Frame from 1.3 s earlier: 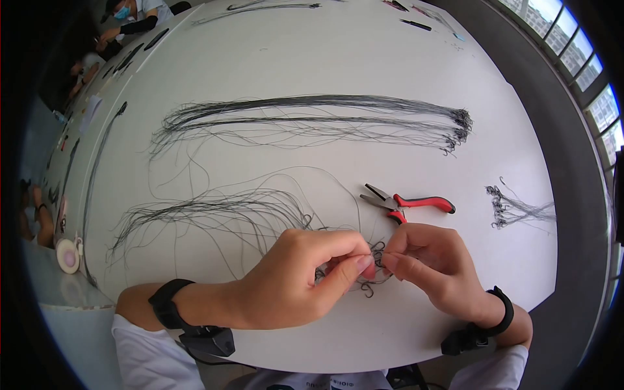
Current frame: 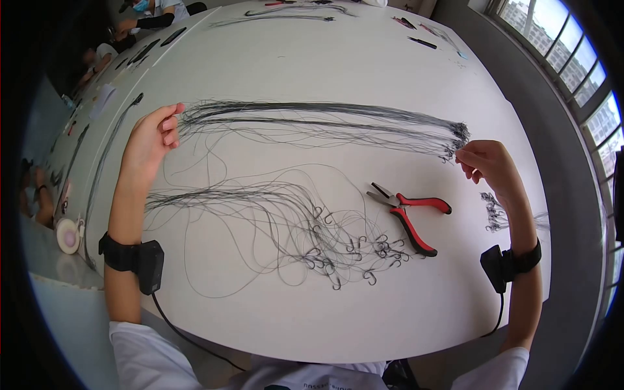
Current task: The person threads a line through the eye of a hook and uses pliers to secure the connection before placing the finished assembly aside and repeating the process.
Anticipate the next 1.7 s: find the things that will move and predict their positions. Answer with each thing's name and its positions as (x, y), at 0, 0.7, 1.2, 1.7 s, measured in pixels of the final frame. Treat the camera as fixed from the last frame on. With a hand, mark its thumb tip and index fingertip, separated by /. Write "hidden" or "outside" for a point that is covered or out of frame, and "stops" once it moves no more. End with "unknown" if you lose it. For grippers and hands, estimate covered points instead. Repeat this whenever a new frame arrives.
left hand: (172, 103)/(183, 106) (262, 138)/(266, 136) (348, 234)/(350, 217) (356, 254)/(361, 246)
right hand: (458, 152)/(458, 164) (455, 159)/(455, 164) (406, 209)/(409, 207) (401, 242)/(404, 240)

